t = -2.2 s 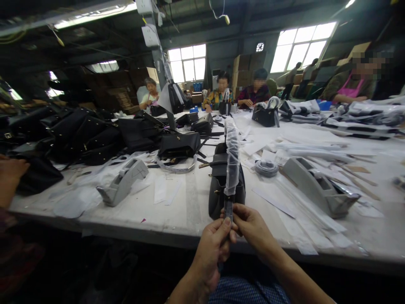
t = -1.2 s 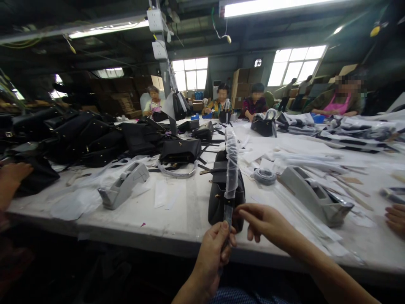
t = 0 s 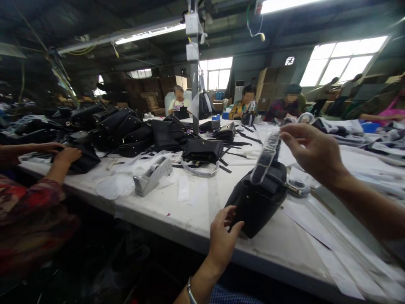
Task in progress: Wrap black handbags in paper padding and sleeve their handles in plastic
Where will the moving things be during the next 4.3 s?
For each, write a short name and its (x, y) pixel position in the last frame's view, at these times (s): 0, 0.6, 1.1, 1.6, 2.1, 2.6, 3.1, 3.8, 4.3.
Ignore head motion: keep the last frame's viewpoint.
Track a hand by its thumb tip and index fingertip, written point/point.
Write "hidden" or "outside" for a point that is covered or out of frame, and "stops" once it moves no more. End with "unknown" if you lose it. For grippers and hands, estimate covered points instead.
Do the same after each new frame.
black handbag with wrapped handle: (258, 194) (264, 190) (266, 193) (265, 191) (268, 192) (267, 192) (265, 193) (263, 191) (268, 187)
small clear plastic sleeve: (184, 188) (184, 188) (175, 187) (189, 195) (225, 235) (214, 241) (215, 251) (220, 258) (236, 218)
left hand: (242, 223)/(237, 209) (215, 206)/(216, 205) (179, 181)/(175, 179) (196, 187)/(191, 186) (236, 224)/(233, 221) (221, 245)/(215, 237) (222, 252)/(216, 243) (227, 229)/(226, 228) (245, 195)/(242, 195)
right hand: (282, 138)/(279, 139) (242, 217)/(238, 226) (244, 219)/(237, 226) (243, 218)/(236, 224) (243, 223)/(245, 240) (242, 221)/(234, 221) (239, 215)/(233, 211) (238, 217)/(236, 226) (248, 208)/(241, 208)

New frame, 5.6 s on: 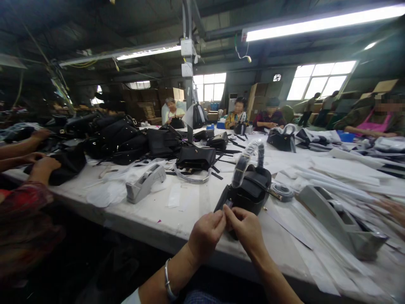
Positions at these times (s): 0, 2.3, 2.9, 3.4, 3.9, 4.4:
black handbag with wrapped handle: (247, 189) (247, 198) (246, 198) (250, 192) stops
small clear plastic sleeve: (227, 213) (223, 215) (224, 215) (222, 223) (226, 220) (228, 223)
left hand: (225, 221)/(230, 214) (228, 225)/(218, 219) (227, 224)/(219, 220) (226, 224)/(225, 221) (226, 224)/(227, 230) (232, 227)/(232, 236)

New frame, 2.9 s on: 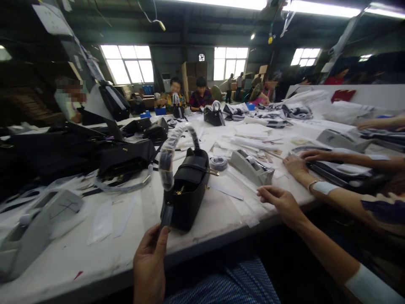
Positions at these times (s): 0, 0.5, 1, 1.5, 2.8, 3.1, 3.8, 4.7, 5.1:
black handbag with wrapped handle: (186, 187) (187, 180) (186, 185) (185, 183) (182, 190) (182, 194) (183, 181) (224, 127) (216, 125)
small clear plastic sleeve: (166, 219) (162, 232) (166, 226) (168, 228) (166, 226) (170, 223) (175, 186) hidden hidden
left hand: (169, 228)/(164, 224) (167, 230)/(167, 225) (165, 232)/(171, 234) (171, 232)/(177, 238) (166, 233)/(175, 240) (174, 234)/(178, 230) unknown
right hand: (259, 189)/(258, 191) (163, 220)/(169, 228) (171, 222)/(170, 226) (165, 223)/(166, 228) (177, 224)/(176, 220) (187, 171)/(185, 163) (178, 153)/(179, 155) (229, 123)/(233, 121) (204, 123)/(208, 124)

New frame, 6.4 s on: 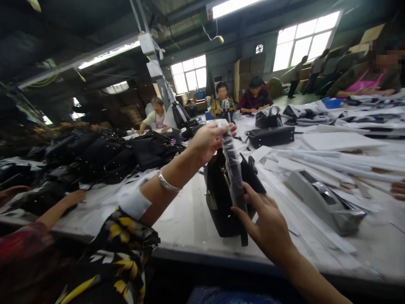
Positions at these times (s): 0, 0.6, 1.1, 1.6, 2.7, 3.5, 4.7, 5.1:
small clear plastic sleeve: hidden hidden (169, 202) (169, 202) (203, 246) (207, 263) (211, 260) (228, 233)
left hand: (230, 126)/(234, 127) (223, 211)/(218, 198) (238, 212)/(235, 202) (181, 202)/(182, 198) (210, 233)/(209, 231) (217, 251)/(215, 251) (220, 239)/(222, 241) (234, 214)/(235, 216)
right hand: (237, 207)/(239, 188) (241, 218)/(241, 212) (232, 235)/(231, 241) (235, 226)/(234, 227) (231, 236)/(224, 234) (235, 239)/(231, 241) (226, 227)/(223, 224) (244, 215)/(234, 218)

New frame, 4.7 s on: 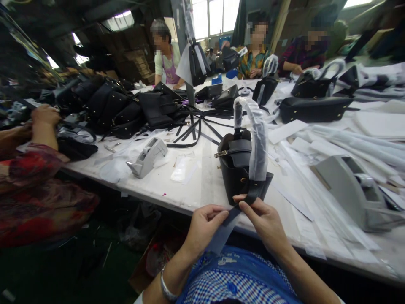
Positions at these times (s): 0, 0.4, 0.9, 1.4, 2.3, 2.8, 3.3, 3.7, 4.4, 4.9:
small clear plastic sleeve: (221, 234) (248, 213) (249, 213) (244, 216) (234, 218) (240, 210) (244, 209) (236, 199) (236, 199) (232, 200)
left hand: (229, 212)/(230, 212) (252, 192)/(251, 193) (248, 201)/(245, 200) (241, 207)/(245, 201) (234, 205)/(237, 211) (238, 206)/(239, 209) (241, 207)/(238, 202) (231, 203)/(222, 196) (232, 206)/(222, 202) (231, 208)/(223, 205)
right hand: (240, 202)/(234, 198) (263, 195)/(248, 195) (251, 193)/(248, 202) (245, 193)/(242, 202) (241, 195)/(238, 207) (241, 194)/(237, 204) (248, 197)/(243, 206) (401, 197)/(396, 194) outside (338, 221)/(331, 221)

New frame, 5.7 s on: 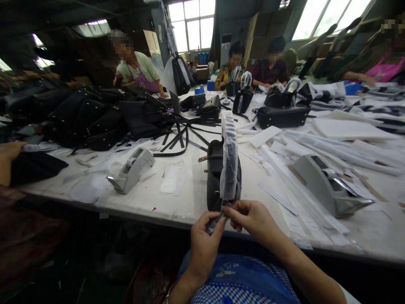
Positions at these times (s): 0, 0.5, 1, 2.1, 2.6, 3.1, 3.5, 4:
black handbag with wrapped handle: (224, 174) (225, 175) (226, 175) (229, 178) (241, 174) (244, 185) (243, 182) (246, 180)
small clear plastic sleeve: (216, 220) (223, 219) (226, 217) (236, 221) hidden hidden hidden hidden
left hand: (225, 217)/(224, 217) (225, 218)/(227, 226) (230, 221)/(231, 230) (236, 215)/(240, 224) (206, 199)/(197, 182) (225, 208)/(223, 198) (201, 189)/(201, 184) (169, 171)/(165, 171)
right hand: (223, 208)/(230, 221) (226, 213)/(221, 214) (221, 216)/(215, 215) (243, 103)/(227, 122) (258, 73)/(249, 85) (261, 183)/(258, 189) (230, 215)/(235, 227) (232, 214)/(232, 224)

